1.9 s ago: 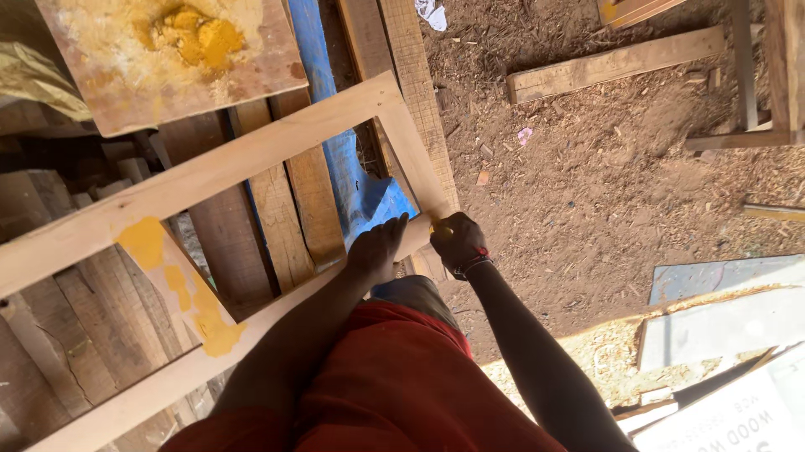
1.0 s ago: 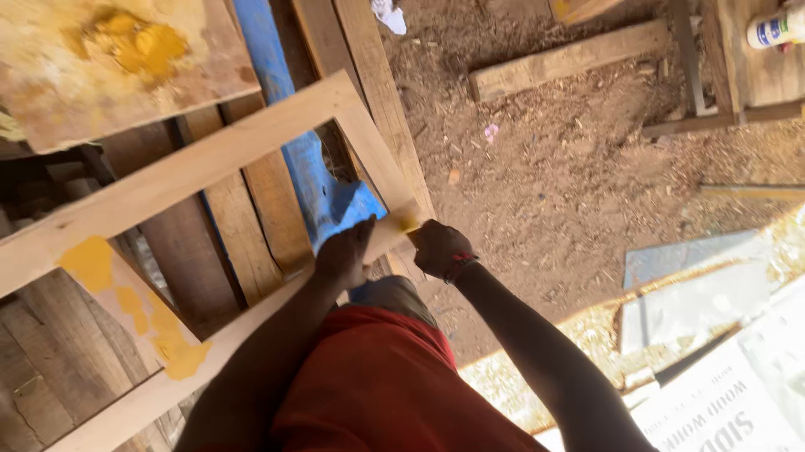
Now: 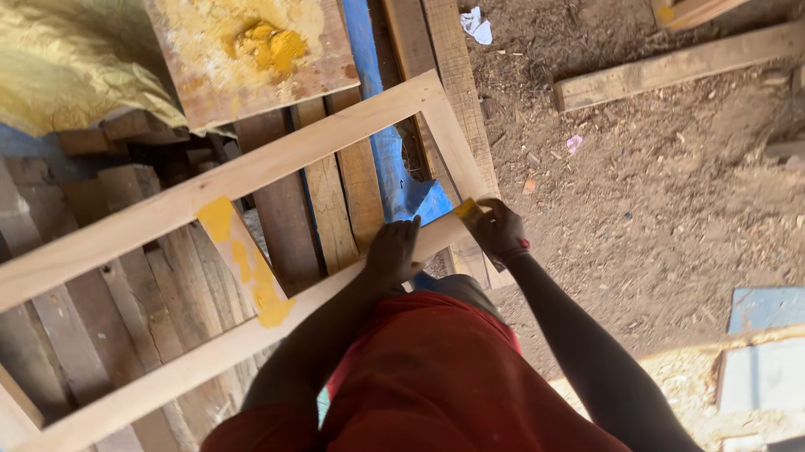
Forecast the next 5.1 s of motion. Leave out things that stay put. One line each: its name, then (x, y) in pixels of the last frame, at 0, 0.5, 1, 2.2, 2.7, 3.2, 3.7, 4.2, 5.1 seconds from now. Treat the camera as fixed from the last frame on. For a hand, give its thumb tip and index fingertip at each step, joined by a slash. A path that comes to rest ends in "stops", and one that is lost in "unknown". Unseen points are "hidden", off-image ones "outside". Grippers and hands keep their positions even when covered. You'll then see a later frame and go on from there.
light wooden frame with crossbar: (244, 261) (264, 248) (244, 260) (234, 282) (251, 282) (236, 281) (201, 298) (213, 293) (222, 290)
metal putty scraper: (477, 222) (473, 225) (491, 255) (469, 265) (494, 255) (480, 241) (462, 252) (460, 246) (454, 271)
left hand: (421, 265)/(416, 216) (427, 263)/(425, 221) (426, 245)/(425, 220) (417, 229)/(422, 226) (441, 223)/(432, 230) (430, 222)/(423, 230) (402, 228)/(398, 233) (410, 231)/(407, 235) (410, 230)/(407, 235)
right hand: (473, 217)/(478, 212) (473, 223)/(475, 219) (488, 237)/(483, 233) (478, 271)/(477, 254) (491, 257)/(497, 240) (472, 262)/(476, 237) (468, 275)/(459, 254) (459, 249)/(460, 243) (452, 272)/(444, 262)

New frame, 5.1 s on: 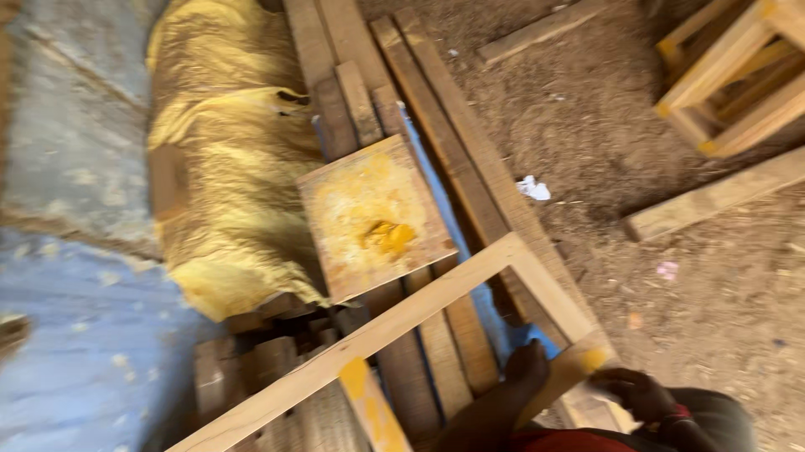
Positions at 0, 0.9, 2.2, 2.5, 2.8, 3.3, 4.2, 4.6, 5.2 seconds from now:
light wooden frame with crossbar: (375, 408) (377, 394) (380, 389) (380, 390) (376, 382) (377, 388) (364, 399) (365, 402) (368, 390)
metal putty scraper: (604, 385) (614, 344) (603, 341) (606, 337) (607, 343) (627, 342) (594, 347) (589, 337) (591, 345)
left hand: (545, 343)/(541, 349) (551, 330)/(543, 335) (558, 326)/(549, 333) (557, 324)/(548, 331) (555, 324)/(546, 330) (552, 328)/(544, 333) (542, 325)/(536, 330) stops
right hand: (601, 387)/(589, 376) (613, 367)/(605, 339) (603, 362)/(597, 350) (613, 361)/(599, 334) (619, 360)/(598, 346) (600, 345)/(599, 341) (594, 369)/(583, 342) (592, 358)/(587, 341) (588, 362)/(586, 353)

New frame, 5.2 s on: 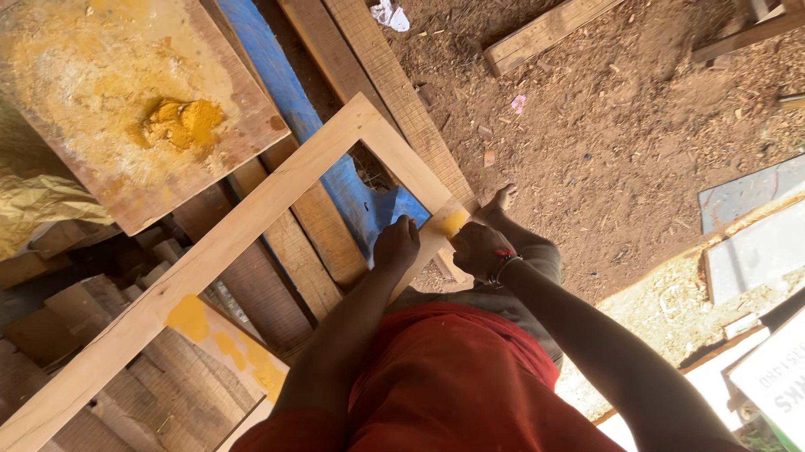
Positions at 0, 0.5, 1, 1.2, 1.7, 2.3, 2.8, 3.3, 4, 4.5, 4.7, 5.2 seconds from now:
light wooden frame with crossbar: (229, 348) (229, 352) (222, 371) (225, 368) (226, 362) (234, 359) (237, 352) (252, 338) (244, 352) (244, 354) (244, 356) (244, 349)
metal putty scraper: (459, 235) (457, 235) (440, 239) (444, 229) (447, 228) (459, 225) (466, 222) (458, 223) (461, 222) (448, 240) (480, 243) (466, 235)
left hand: (414, 222)/(409, 229) (416, 233)/(411, 238) (407, 238)/(402, 243) (410, 239)/(405, 243) (412, 237)/(406, 243) (417, 234)/(410, 239) (420, 232)/(412, 238) (422, 228)/(420, 231) (413, 234)/(411, 233) stops
right hand: (457, 252)/(455, 242) (461, 258)/(455, 246) (434, 255)/(436, 248) (447, 247)/(432, 227) (450, 246)/(440, 233) (466, 237)/(450, 221) (469, 230)/(459, 218) (451, 233)/(456, 229) (465, 241)/(452, 225) (451, 245)/(450, 237) (477, 256)/(468, 231) (469, 255)/(457, 230)

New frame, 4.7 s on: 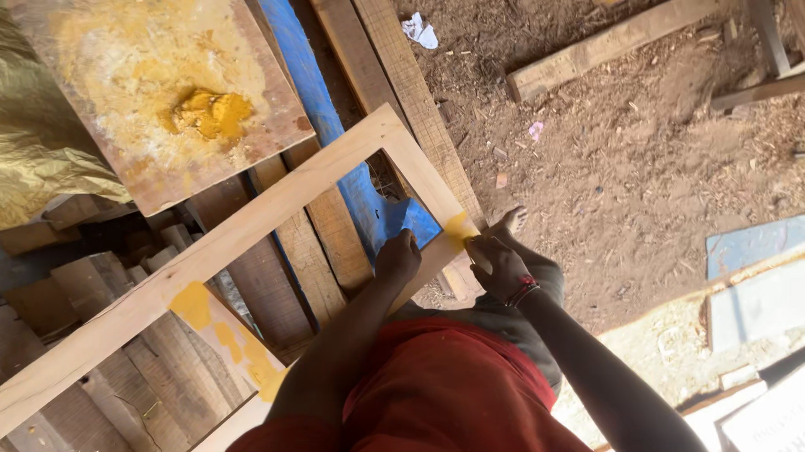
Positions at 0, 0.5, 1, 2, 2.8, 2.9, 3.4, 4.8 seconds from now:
light wooden frame with crossbar: (228, 340) (228, 333) (234, 334) (242, 341) (242, 328) (248, 325) (227, 337) (252, 334)
metal putty scraper: (477, 252) (464, 243) (462, 237) (483, 248) (475, 257) (479, 256) (431, 217) (269, 109)
left hand: (414, 239)/(412, 238) (414, 238)/(413, 238) (417, 240)/(415, 239) (422, 237)/(420, 237) (423, 233)/(419, 231) (425, 232)/(421, 231) (331, 219)/(323, 207) (270, 178)/(243, 161)
right hand: (473, 265)/(466, 240) (464, 263)/(455, 237) (453, 250)/(459, 245) (489, 260)/(478, 245) (481, 257)/(471, 251) (487, 258)/(479, 250) (431, 219)/(421, 203) (270, 118)/(268, 111)

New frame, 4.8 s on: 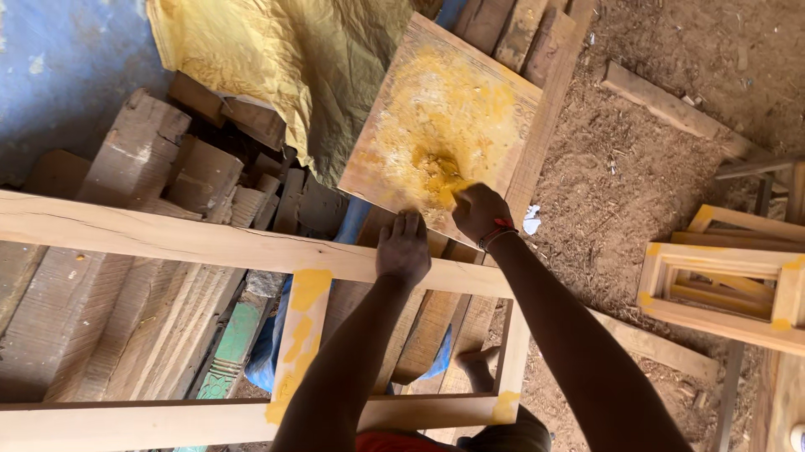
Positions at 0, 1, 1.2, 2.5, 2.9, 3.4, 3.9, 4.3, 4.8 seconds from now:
light wooden frame with crossbar: (299, 345) (296, 348) (295, 342) (313, 315) (315, 315) (311, 318) (308, 314) (306, 316) (303, 309)
metal putty scraper: (462, 198) (441, 195) (462, 220) (524, 307) (525, 302) (524, 301) (522, 294) (525, 296) (532, 292)
left hand: (422, 242)/(415, 214) (421, 244)/(414, 216) (419, 243)/(412, 212) (480, 277)/(482, 252) (472, 291)/(485, 251) (470, 290)/(482, 253) stops
right hand: (458, 205)/(456, 197) (437, 207)/(442, 206) (444, 205)/(443, 211) (529, 311)/(526, 298) (524, 307)/(523, 290) (524, 308)/(522, 292) (524, 297)/(518, 292) (527, 304)/(524, 295) (533, 301)/(526, 291)

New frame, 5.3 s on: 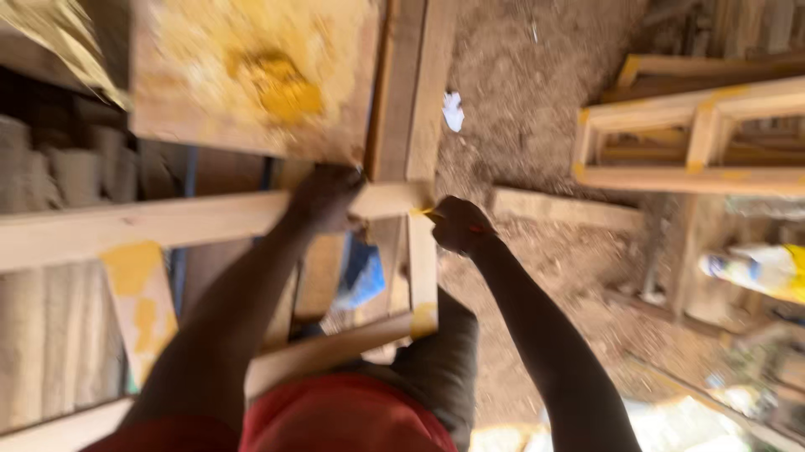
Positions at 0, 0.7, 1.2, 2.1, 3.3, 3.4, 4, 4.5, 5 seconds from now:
light wooden frame with crossbar: (142, 314) (138, 310) (160, 328) (155, 306) (148, 311) (149, 312) (148, 325) (147, 318) (152, 310)
metal putty scraper: (434, 215) (421, 220) (445, 202) (429, 222) (417, 221) (420, 223) (412, 242) (429, 224) (425, 222)
right hand: (435, 221)/(431, 214) (416, 228)/(413, 209) (435, 189)/(439, 197) (424, 227)/(424, 210) (414, 231)/(416, 213) (417, 227)/(419, 222) (407, 240)/(406, 230) (430, 233)/(427, 220) (428, 231)/(429, 223)

